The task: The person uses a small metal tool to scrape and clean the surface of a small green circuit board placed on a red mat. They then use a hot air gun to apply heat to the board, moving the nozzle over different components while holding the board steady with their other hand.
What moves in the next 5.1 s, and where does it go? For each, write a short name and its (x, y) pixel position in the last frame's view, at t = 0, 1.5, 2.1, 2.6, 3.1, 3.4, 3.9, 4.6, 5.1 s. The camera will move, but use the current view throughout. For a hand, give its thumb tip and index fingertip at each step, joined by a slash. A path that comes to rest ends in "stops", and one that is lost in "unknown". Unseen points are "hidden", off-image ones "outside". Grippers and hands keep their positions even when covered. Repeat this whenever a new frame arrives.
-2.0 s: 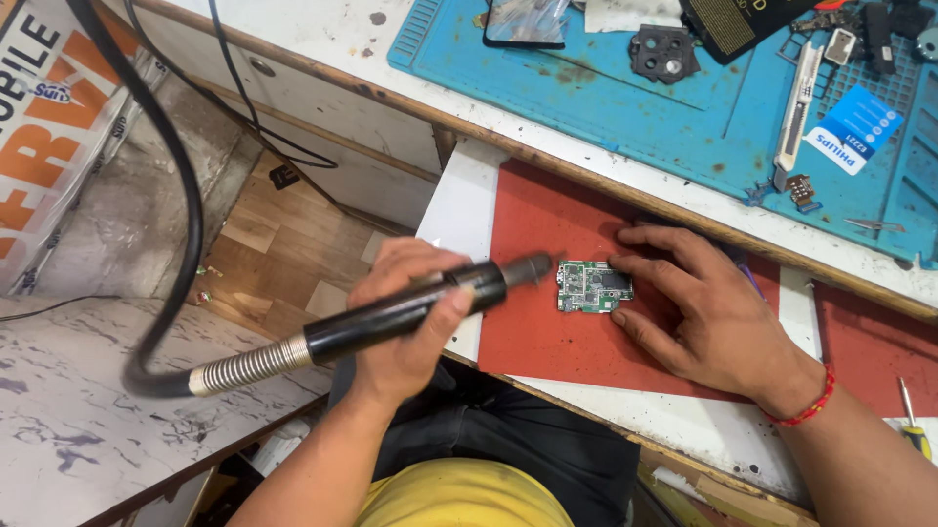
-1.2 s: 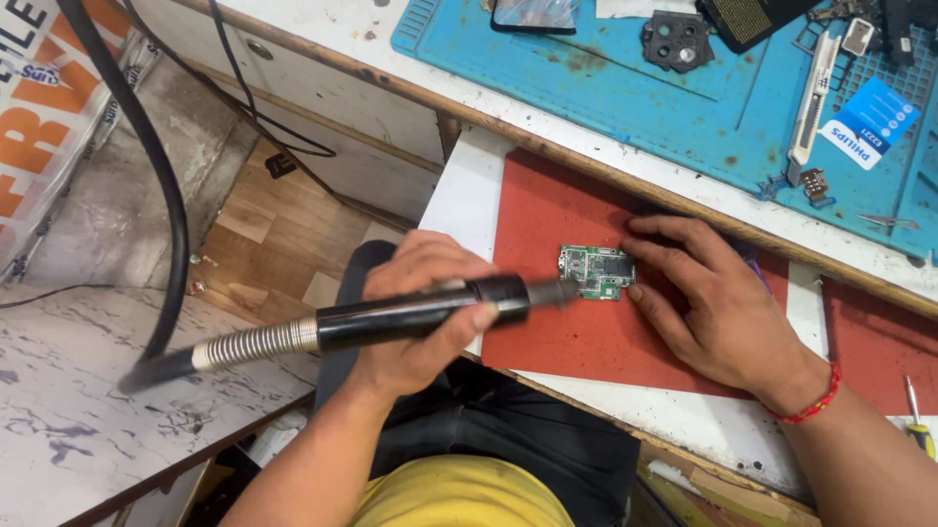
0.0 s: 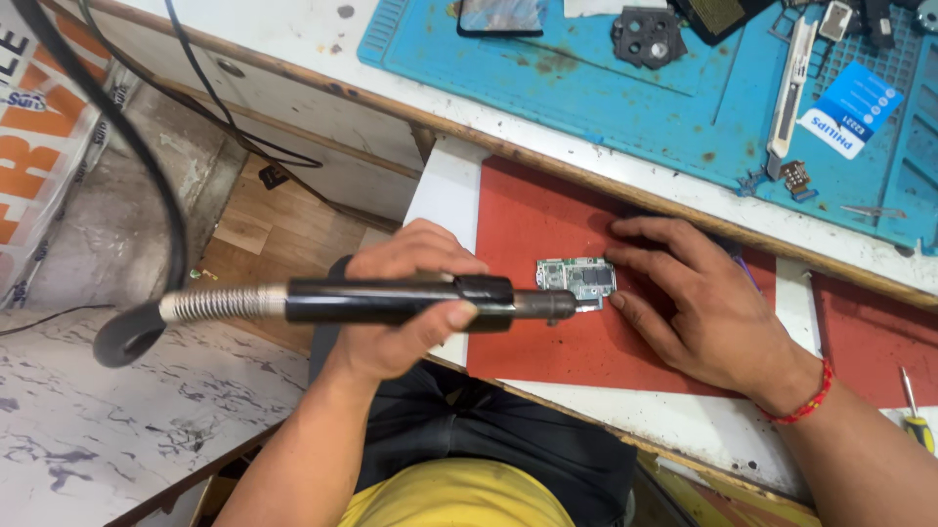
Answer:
black hot air gun handpiece: (403, 303) (421, 295) (420, 285) (422, 300) (413, 308) (411, 305) (410, 293) (396, 285) (407, 293)
left hand: (473, 311)/(476, 274) (494, 308)/(495, 283) (496, 284)/(484, 247) (498, 307)/(498, 276) (481, 322)/(485, 279) (486, 314)/(484, 276) (490, 297)/(483, 266) (464, 284)/(466, 254) (486, 299)/(486, 268)

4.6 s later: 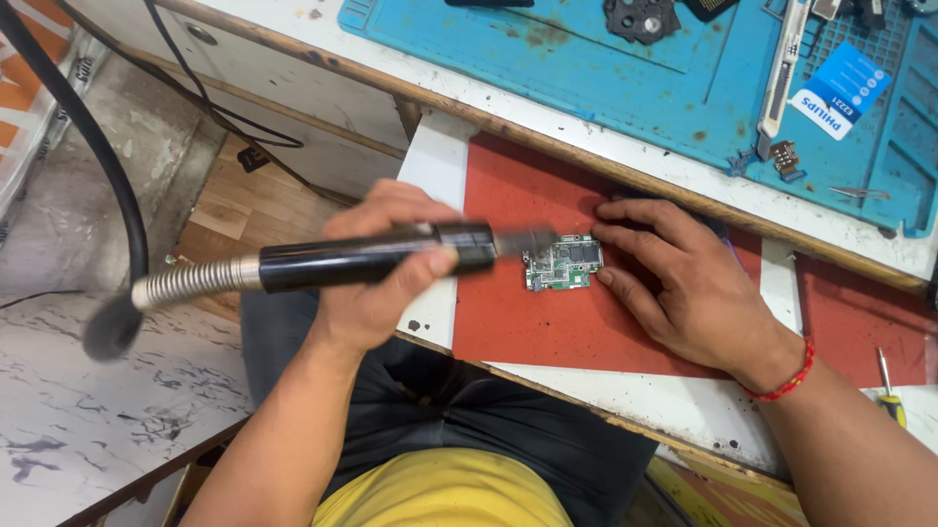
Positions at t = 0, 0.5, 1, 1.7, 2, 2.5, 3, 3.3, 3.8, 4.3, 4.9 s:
black hot air gun handpiece: (381, 258) (393, 266) (398, 263) (398, 257) (411, 273) (398, 255) (385, 245) (390, 252) (385, 243) (389, 253) (417, 281)
left hand: (451, 258)/(454, 229) (473, 274)/(474, 244) (469, 277)/(471, 240) (479, 258)/(469, 227) (496, 292)/(490, 256) (473, 257)/(466, 223) (458, 240)/(448, 204) (468, 251)/(463, 222) (460, 233)/(448, 203) (464, 248)/(458, 217) (492, 302)/(488, 248)

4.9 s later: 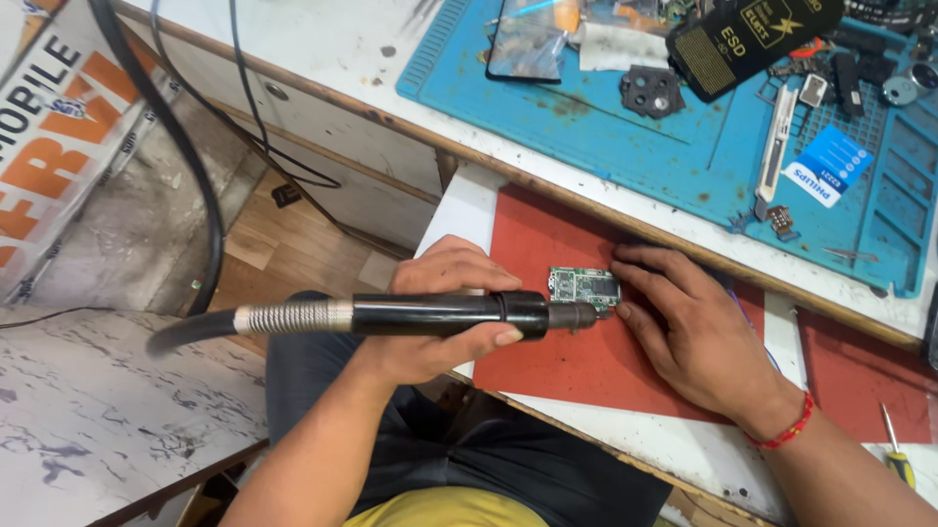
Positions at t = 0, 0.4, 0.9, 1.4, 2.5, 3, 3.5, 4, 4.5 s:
black hot air gun handpiece: (446, 315) (435, 298) (442, 315) (441, 312) (430, 310) (441, 320) (425, 302) (416, 289) (404, 290)
left hand: (513, 337)/(511, 288) (507, 312)/(505, 286) (509, 338)/(507, 285) (510, 333)/(506, 287) (494, 327)/(495, 289) (508, 345)/(509, 294) (491, 302)/(477, 261) (481, 282)/(469, 249) (464, 279)/(459, 255)
right hand: (620, 311)/(614, 264) (622, 307)/(617, 264) (619, 308)/(614, 265) (606, 325)/(606, 260) (618, 323)/(615, 262) (621, 315)/(611, 268) (613, 319)/(607, 271) stops

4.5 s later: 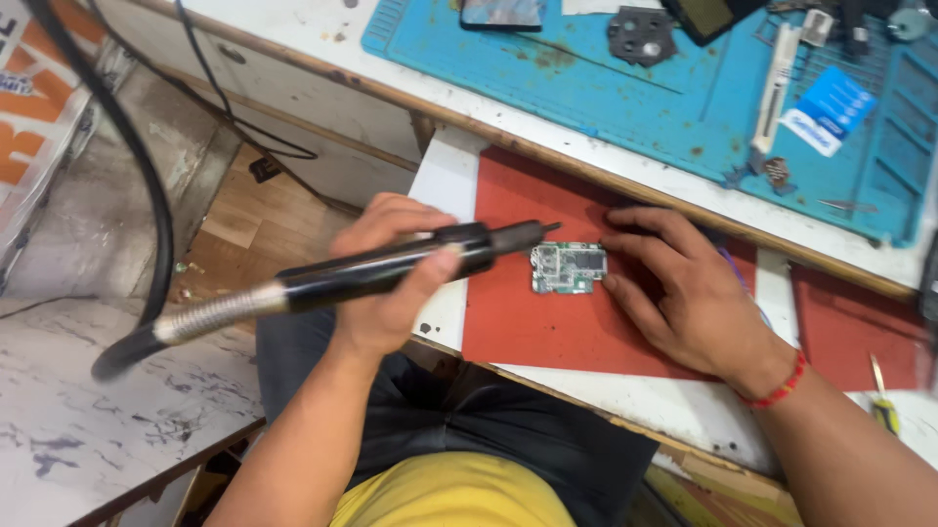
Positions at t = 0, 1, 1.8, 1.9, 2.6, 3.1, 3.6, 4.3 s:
black hot air gun handpiece: (388, 269) (403, 309) (408, 306) (402, 290) (432, 272) (424, 264) (391, 293) (386, 311)
small green circuit board: (569, 266) (567, 279) (567, 279) (565, 288) (575, 309) (569, 315) (550, 306) (553, 300)
left hand: (452, 255)/(445, 230) (467, 313)/(470, 281) (472, 314)/(476, 284) (466, 284)/(459, 259) (446, 268)/(449, 246) (433, 262)/(433, 238) (460, 299)/(463, 276) (449, 312)/(455, 286)
right hand: (611, 290)/(606, 246) (577, 360)/(608, 331) (581, 351)/(616, 303) (582, 350)/(617, 292) (609, 342)/(611, 281) (600, 338)/(606, 292) (588, 322)/(598, 277) (588, 321)/(589, 273)

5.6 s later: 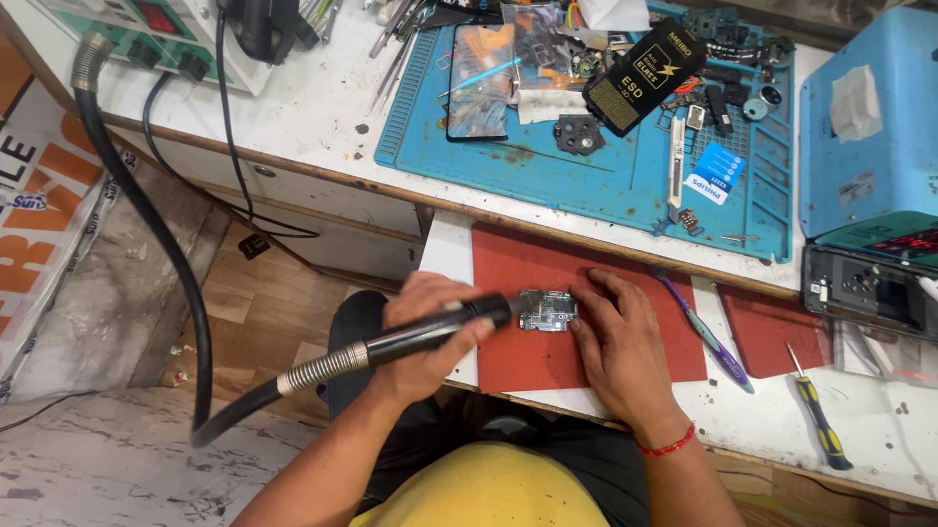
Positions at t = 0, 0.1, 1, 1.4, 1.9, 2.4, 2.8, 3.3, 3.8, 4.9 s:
black hot air gun handpiece: (437, 329) (447, 349) (430, 342) (420, 329) (411, 334) (418, 327) (441, 347) (443, 346) (438, 341) (424, 340)
left hand: (497, 337)/(489, 311) (501, 341)/(489, 314) (487, 346)/(477, 321) (475, 325)/(461, 303) (467, 339)/(459, 318) (478, 326)/(466, 310) (494, 340)/(482, 309) (496, 340)/(486, 316) (491, 333)/(479, 312) (472, 331)/(464, 309)

